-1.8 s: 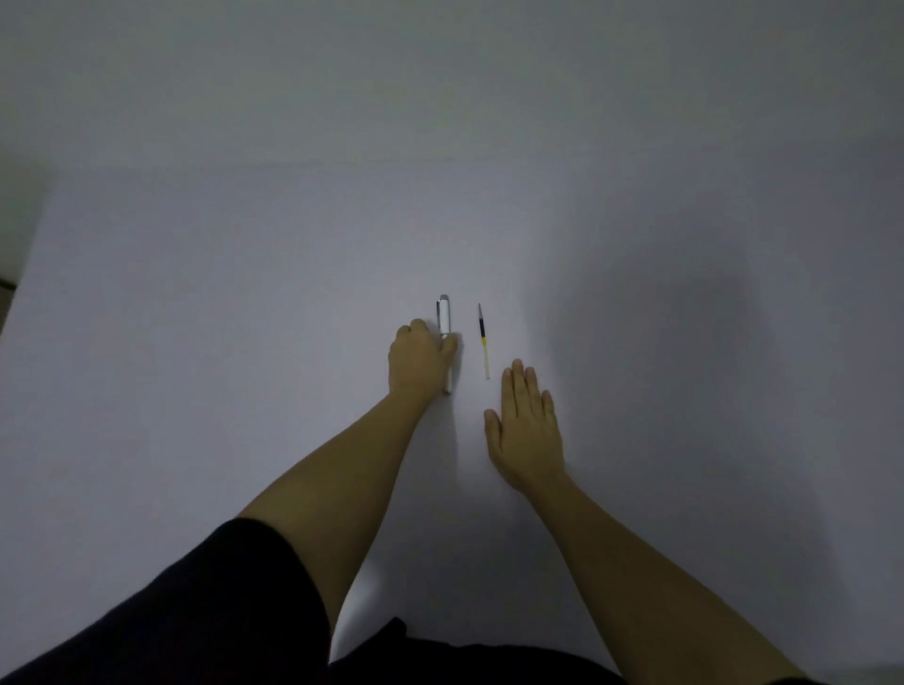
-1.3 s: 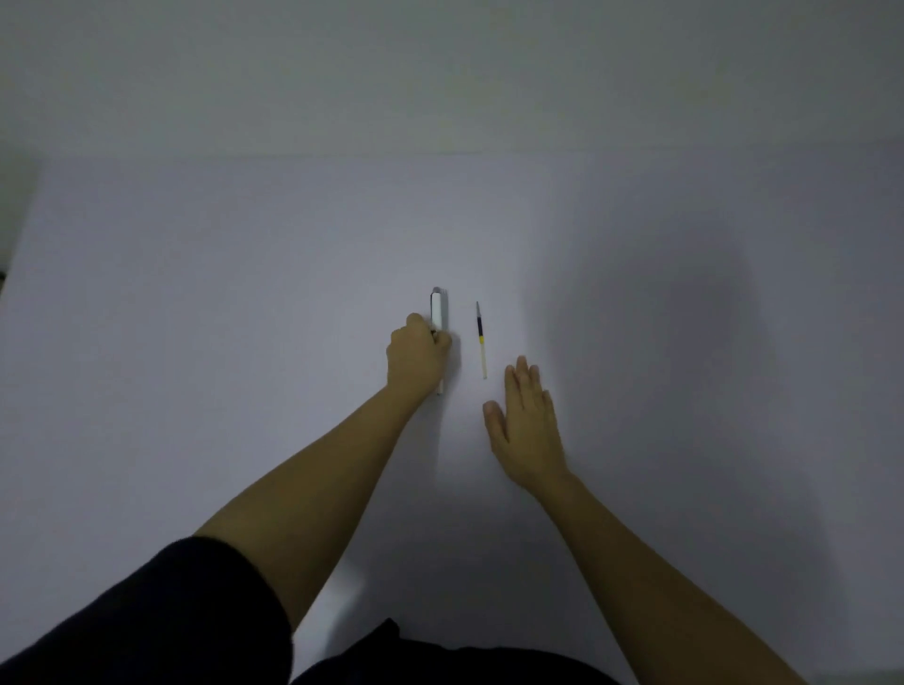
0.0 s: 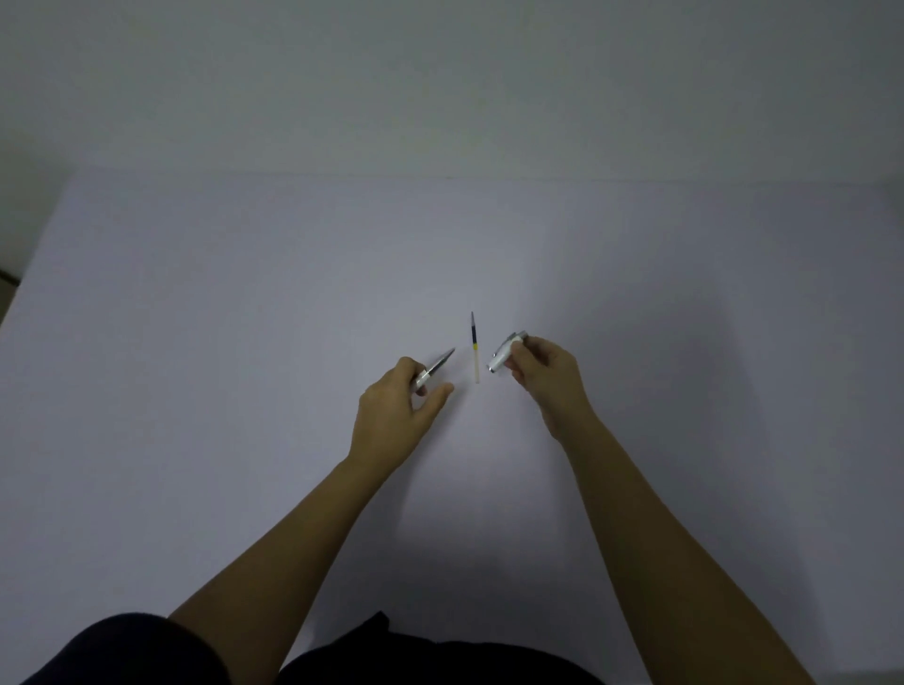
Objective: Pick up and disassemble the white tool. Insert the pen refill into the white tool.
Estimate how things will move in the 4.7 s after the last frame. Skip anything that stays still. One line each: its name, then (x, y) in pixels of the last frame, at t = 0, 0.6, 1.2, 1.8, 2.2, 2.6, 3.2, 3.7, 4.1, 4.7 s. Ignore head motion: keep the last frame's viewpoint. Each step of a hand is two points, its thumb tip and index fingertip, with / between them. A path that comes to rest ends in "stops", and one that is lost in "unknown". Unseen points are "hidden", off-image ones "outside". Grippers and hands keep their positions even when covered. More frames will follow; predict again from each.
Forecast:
white pen barrel: (418, 383) (419, 371) (440, 376) (444, 382) (451, 381) (443, 386) (446, 383) (447, 379) (450, 378) (443, 368)
white pen cap with clip: (504, 353) (500, 376) stops
silver pen tip section: (439, 362) (442, 342) (472, 365) (477, 374) (484, 378) (483, 378) (498, 370) (500, 368) (506, 364) (509, 328)
left hand: (446, 382)/(424, 384) (438, 359)/(427, 370) (450, 378)/(451, 372) (450, 389)/(447, 379) (463, 385)/(452, 375) (445, 385)/(447, 390) (450, 382)/(454, 384) (451, 380)/(458, 379) (454, 378)/(462, 376) (446, 368)/(463, 368)
right hand: (516, 344)/(507, 343) (508, 361)/(511, 361) (482, 342)/(477, 354) (485, 363)/(482, 377) (485, 366)/(479, 383) (487, 370)/(486, 377) (489, 382)/(495, 374) (487, 383)/(492, 367) (491, 372)/(497, 363) (518, 308)/(521, 304)

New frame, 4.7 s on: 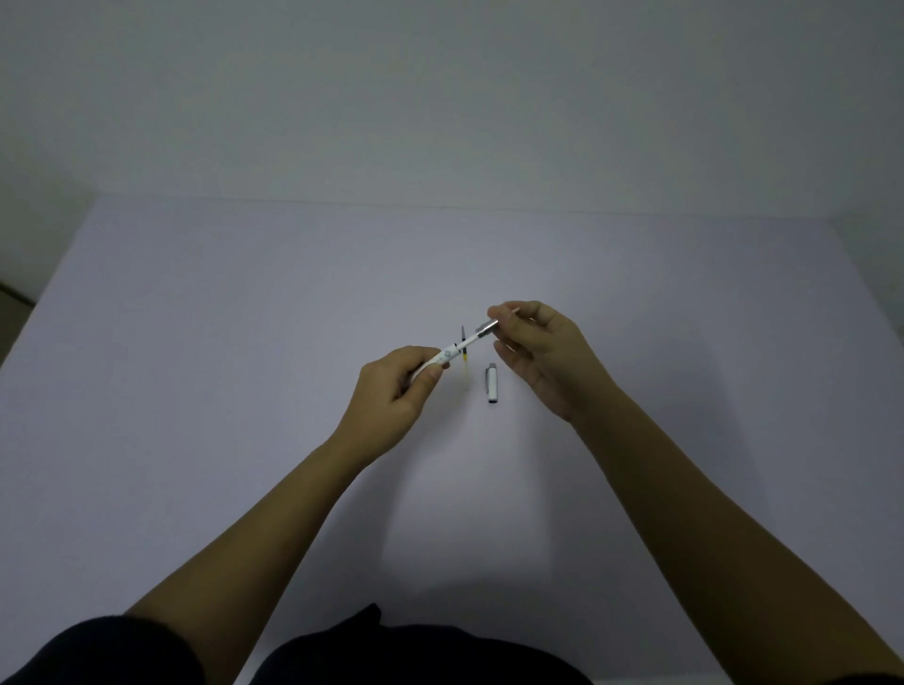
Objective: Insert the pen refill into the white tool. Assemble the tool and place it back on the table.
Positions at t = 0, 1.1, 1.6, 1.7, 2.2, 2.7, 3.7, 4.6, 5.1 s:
white pen barrel: (434, 363) (429, 357) (415, 352) (414, 355) (390, 324) (390, 316) (387, 313) (432, 342) (434, 331)
silver pen tip section: (492, 326) (501, 385) (492, 379) stops
white refill with black tip: (468, 340) (459, 321) (437, 318) (432, 317) (436, 344) (425, 344) (430, 353) stops
black and yellow refill: (465, 357) (465, 357) (465, 357) (465, 357) hidden hidden (457, 341) (495, 295) (464, 308)
left hand: (436, 363)/(452, 363) (435, 356)/(449, 356) (421, 351)/(429, 349) (417, 355)/(426, 355) (392, 323)/(401, 326) (392, 314)/(402, 314) (388, 312)/(397, 317) (432, 345)/(443, 338) (435, 329)/(447, 329)
right hand: (499, 309)/(502, 305) (499, 373)/(508, 375) (450, 327)/(441, 317) (442, 317)/(434, 309) (435, 327)/(444, 326) (428, 334)/(437, 333) (460, 330)/(469, 324) (515, 283)/(519, 275) (485, 305)/(476, 304)

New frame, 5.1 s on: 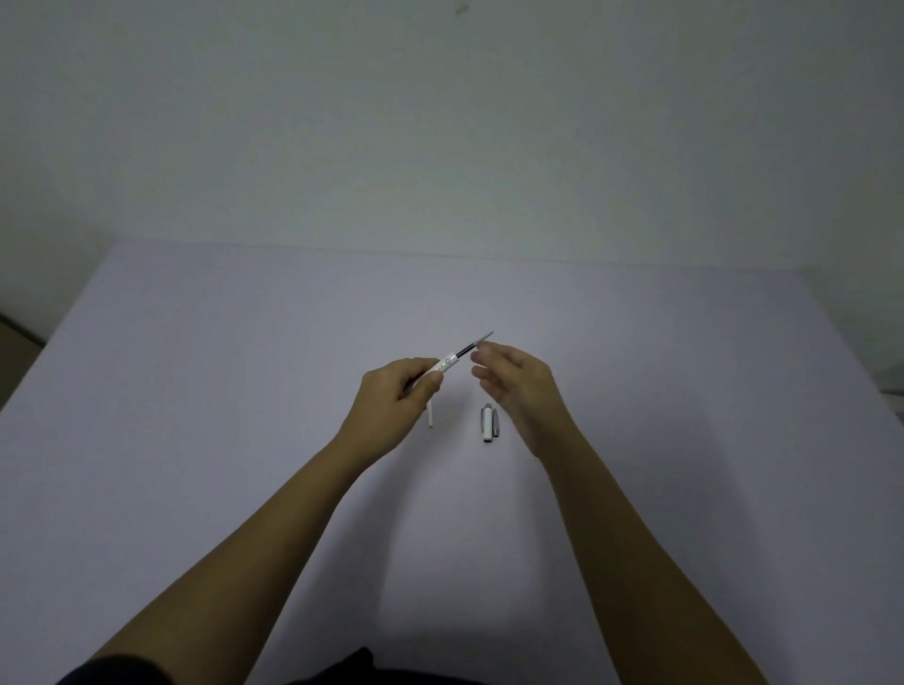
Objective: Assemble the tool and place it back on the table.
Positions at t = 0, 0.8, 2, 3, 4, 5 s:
white pen barrel: (434, 371) (419, 357) (440, 399) (438, 412) (445, 385) (449, 383)
silver pen tip section: (496, 422) (495, 424) (505, 374) (465, 409) (485, 381) (482, 378)
black and yellow refill: (463, 352) (444, 325) (476, 392) hidden hidden hidden
left hand: (435, 370)/(446, 370) (419, 357)/(431, 355) (440, 399)/(451, 401) (435, 407)/(440, 427) (443, 383)/(449, 391) (445, 382)/(452, 393)
right hand: (482, 349)/(474, 347) (494, 418)/(499, 413) (516, 368)/(518, 360) (472, 400)/(474, 410) (489, 378)/(484, 374) (486, 365)/(484, 364)

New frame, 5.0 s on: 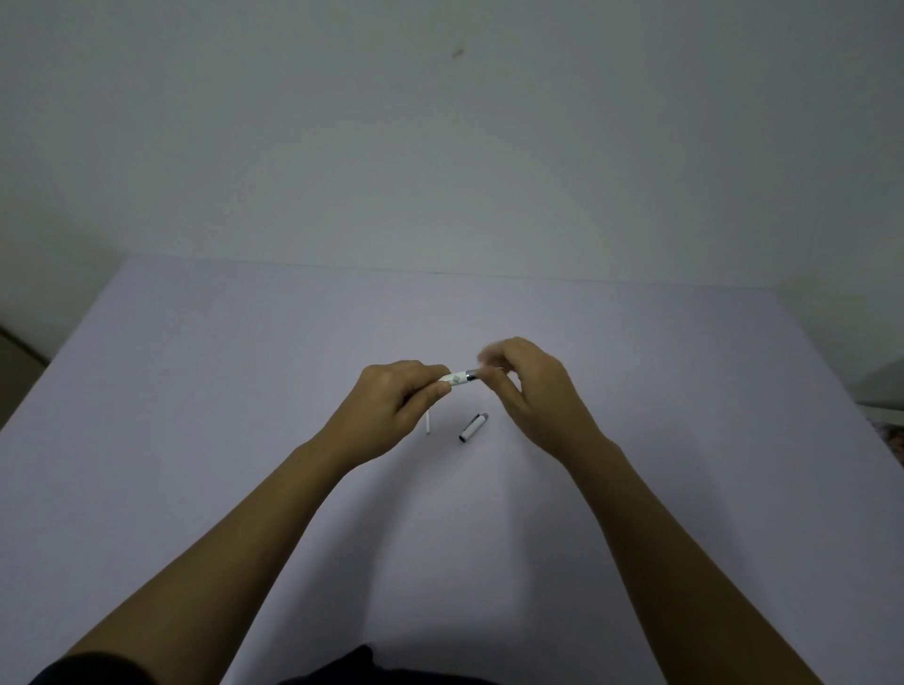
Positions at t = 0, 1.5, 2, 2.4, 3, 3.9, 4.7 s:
white pen barrel: (448, 380) (451, 381) (432, 379) (417, 365) (409, 374) (432, 377) (406, 406)
white pen cap with clip: (473, 427) (473, 427) (473, 427) (473, 427) (477, 403) (466, 362) (408, 380)
silver pen tip section: (479, 373) (486, 377) (468, 373) (451, 356) (442, 364) hidden hidden
left hand: (445, 379)/(451, 389) (449, 381)/(456, 386) (432, 376)/(428, 392) (419, 365)/(417, 378) (412, 373)/(412, 385) (432, 374)/(432, 387) (408, 405)/(403, 430)
right hand: (482, 363)/(480, 364) (486, 381)/(487, 375) (482, 370)/(481, 347) (487, 397)/(490, 399) (479, 385)/(481, 390) (484, 347)/(481, 348) (460, 406)/(464, 390)

